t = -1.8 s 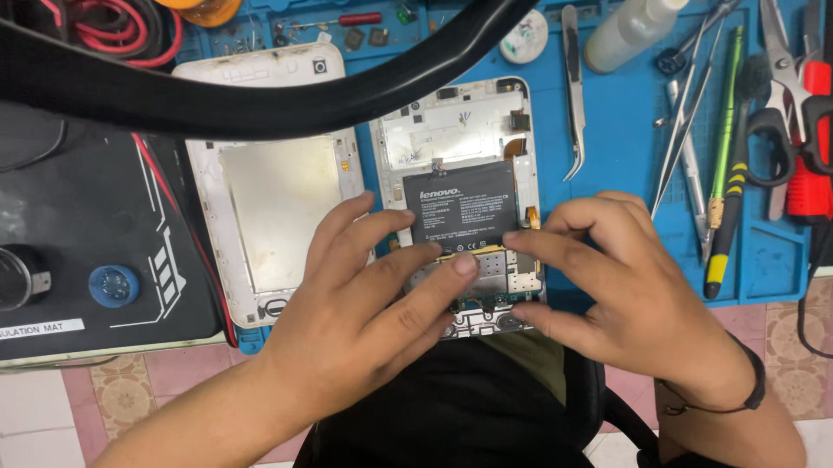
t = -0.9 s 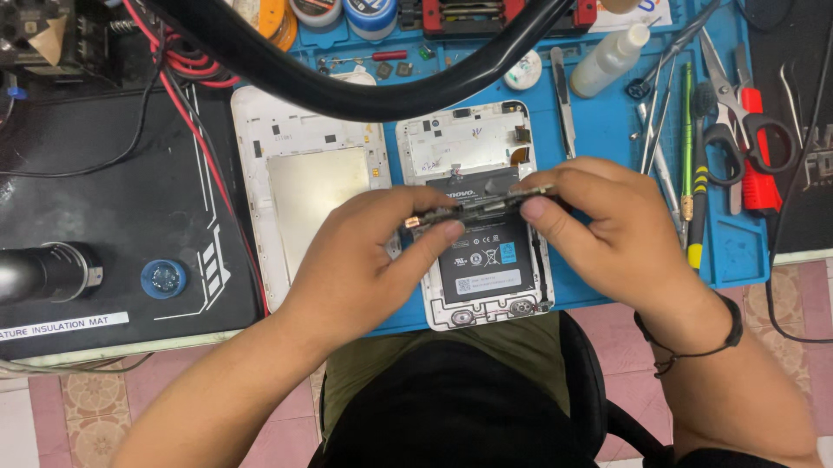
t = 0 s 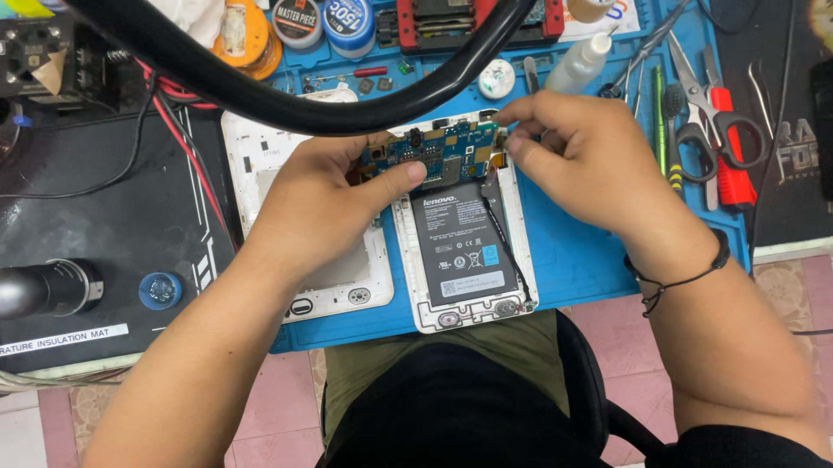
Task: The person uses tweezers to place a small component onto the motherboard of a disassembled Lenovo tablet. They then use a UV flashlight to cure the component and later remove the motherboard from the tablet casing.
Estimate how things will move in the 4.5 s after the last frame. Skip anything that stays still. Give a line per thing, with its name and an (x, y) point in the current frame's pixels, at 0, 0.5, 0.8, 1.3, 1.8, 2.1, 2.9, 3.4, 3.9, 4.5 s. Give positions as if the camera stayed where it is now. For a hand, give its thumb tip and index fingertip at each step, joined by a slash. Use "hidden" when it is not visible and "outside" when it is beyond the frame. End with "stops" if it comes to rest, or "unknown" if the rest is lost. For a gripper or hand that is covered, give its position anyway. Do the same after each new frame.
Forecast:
blue tablet motherboard: (436, 153) (467, 141) (468, 138) (471, 139) (470, 137) (464, 139) (452, 138) (450, 137) (450, 141) (450, 144)
left hand: (424, 171)/(420, 147) (453, 160)/(438, 123) (454, 154)/(433, 121) (458, 151)/(440, 107) (463, 150)/(441, 105) (451, 155)/(430, 109) (434, 157)/(402, 109) (430, 152)/(399, 99) (436, 166)/(404, 119) (431, 179)/(395, 130)
right hand: (512, 144)/(504, 118) (537, 164)/(514, 117) (525, 178)/(501, 119) (515, 189)/(492, 120) (513, 189)/(494, 133) (534, 172)/(506, 122) (514, 147)/(503, 117) (509, 137)/(508, 127) (506, 141)/(514, 127) (497, 148)/(516, 124)

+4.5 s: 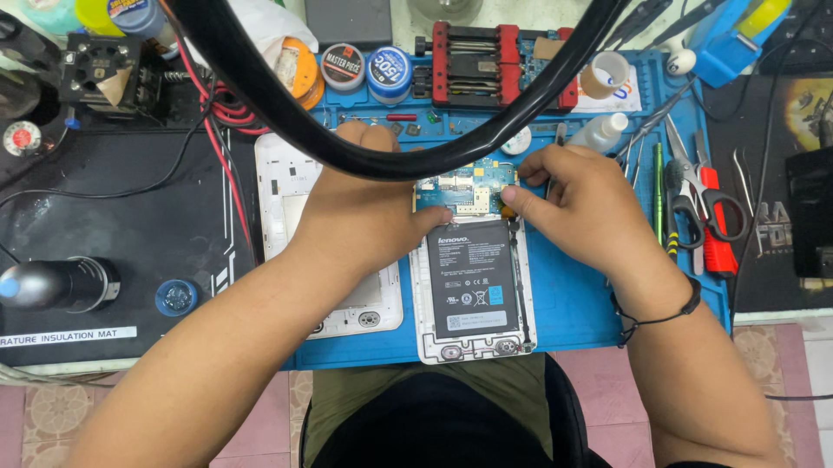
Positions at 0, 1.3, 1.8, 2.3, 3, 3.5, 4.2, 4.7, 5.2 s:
blue tablet motherboard: (465, 190) (460, 189) (460, 189) (459, 191) (449, 383) (466, 446) outside outside hidden
white Lenovo tablet body with black battery: (470, 263) (470, 263) (470, 263) (475, 265) (446, 441) outside outside outside outside
left hand: (444, 220)/(416, 171) (480, 405)/(451, 343) (491, 446)/(456, 374) (448, 405)/(413, 344) (436, 445)/(422, 377) outside/(450, 434) outside outside outside
right hand: (508, 198)/(526, 178) (555, 298)/(553, 266) (571, 301)/(550, 272) (545, 298)/(521, 285) outside/(510, 430) (526, 451)/(527, 411) outside outside outside

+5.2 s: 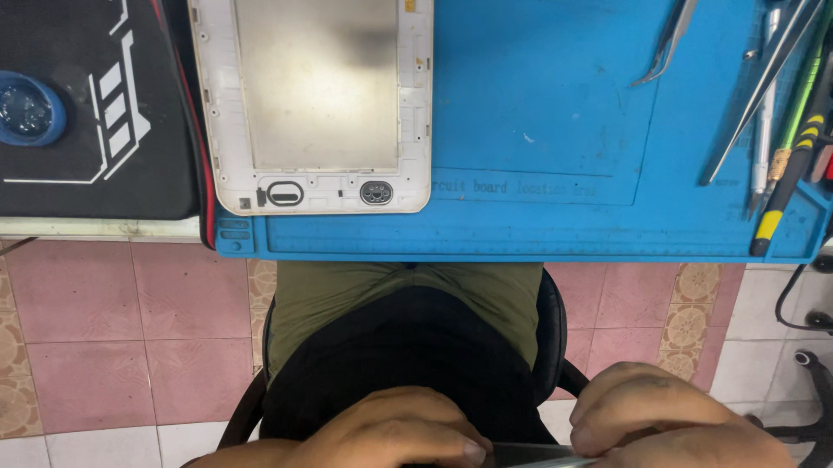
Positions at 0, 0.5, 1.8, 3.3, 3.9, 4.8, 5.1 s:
blue tablet motherboard: hidden hidden outside outside outside (483, 384) (499, 434)
white Lenovo tablet body with black battery: (527, 458) (503, 457) (502, 467) (475, 448) (477, 439) (463, 416) (473, 442)
left hand: outside/(463, 444) outside/(463, 434) outside/(449, 433) outside/(437, 422) outside/(437, 416) (388, 396)/(420, 364) (402, 447)/(419, 387)
right hand: outside/(607, 465) outside/(591, 454) outside/(592, 439) (527, 436)/(563, 434) (535, 427)/(576, 416) (530, 371)/(546, 345) (541, 416)/(569, 378)

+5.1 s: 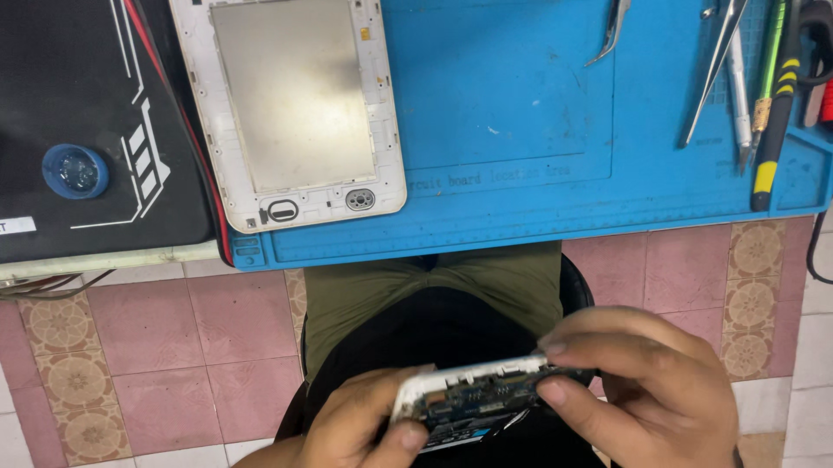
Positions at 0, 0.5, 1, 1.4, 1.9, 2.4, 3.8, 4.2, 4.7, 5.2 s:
blue tablet motherboard: (488, 396) outside outside outside (480, 354) (490, 397) hidden hidden (538, 462) (543, 462)
white Lenovo tablet body with black battery: (475, 412) (509, 424) (495, 431) (490, 425) (473, 369) (496, 370) (502, 411) stops
left hand: (422, 430)/(433, 373) outside/(451, 448) outside outside/(435, 443) (432, 388)/(430, 330) (449, 426)/(424, 378) (416, 456)/(469, 413) outside/(450, 467) outside/(454, 465) outside/(455, 459)
right hand: (546, 387)/(568, 348) (585, 467)/(593, 424) outside/(589, 457) outside/(569, 422) (532, 353)/(563, 326) (542, 390)/(571, 373) (586, 449)/(579, 408) (581, 460)/(572, 406) (574, 460)/(571, 409) (582, 465)/(580, 410)

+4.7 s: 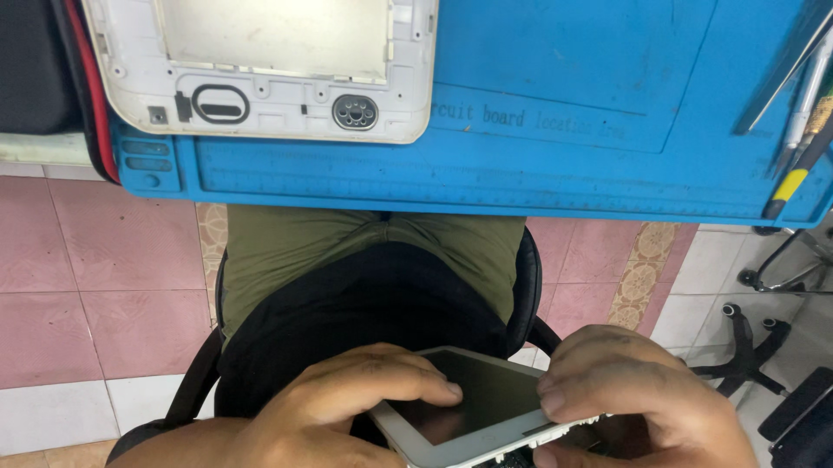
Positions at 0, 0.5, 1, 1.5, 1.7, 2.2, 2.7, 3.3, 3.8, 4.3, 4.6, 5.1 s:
blue tablet motherboard: (510, 460) (517, 461) (496, 453) (481, 354) (472, 332) (465, 315) (466, 299) (446, 301) (456, 385) (485, 423) (475, 428) (489, 434)
white Lenovo tablet body with black battery: (476, 402) (478, 401) (480, 394) (464, 319) (456, 305) (448, 298) (448, 321) (427, 335) (442, 353) (490, 372) (466, 345) (474, 358)
left hand: outside/(414, 458) outside/(417, 452) outside/(421, 450) (441, 386)/(434, 341) (441, 360)/(428, 326) (423, 339)/(416, 322) (414, 322)/(419, 312) (382, 320)/(394, 302) (421, 416)/(401, 376) (457, 447)/(452, 401) (440, 427)/(441, 389) (445, 432)/(444, 432)
right hand: (541, 452)/(556, 408) (548, 458)/(567, 410) (544, 465)/(548, 437) (516, 365)/(538, 320) (514, 346)/(531, 309) (499, 330)/(512, 296) (499, 312)/(511, 276) (471, 315)/(476, 283) (493, 407)/(502, 364) (528, 427)/(555, 389) (516, 427)/(541, 426) (531, 426)/(543, 425)

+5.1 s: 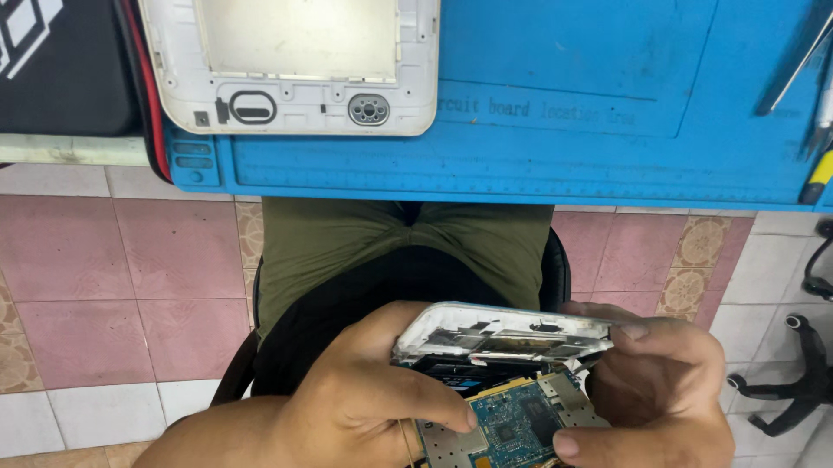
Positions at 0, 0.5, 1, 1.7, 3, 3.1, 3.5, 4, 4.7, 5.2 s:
blue tablet motherboard: (510, 424) (515, 426) (517, 428) (517, 428) (521, 434) (520, 435) (523, 429) (516, 427) (500, 377) (498, 405)
left hand: (466, 420)/(464, 419) (476, 436)/(469, 421) (474, 428)/(467, 422) (477, 430)/(470, 422) (468, 455)/(467, 432) (477, 451)/(473, 429) (473, 432)/(472, 423) (462, 425)/(466, 415) (459, 414)/(447, 377) (438, 420)/(438, 398)
right hand: (554, 418)/(566, 417) (564, 427)/(574, 441) (563, 456)/(625, 406) (564, 453)/(664, 354) (591, 406)/(676, 397) (567, 435)/(629, 447) (579, 454)/(584, 457) (599, 454)/(606, 419) (554, 372)/(598, 329) (564, 395)/(594, 352)

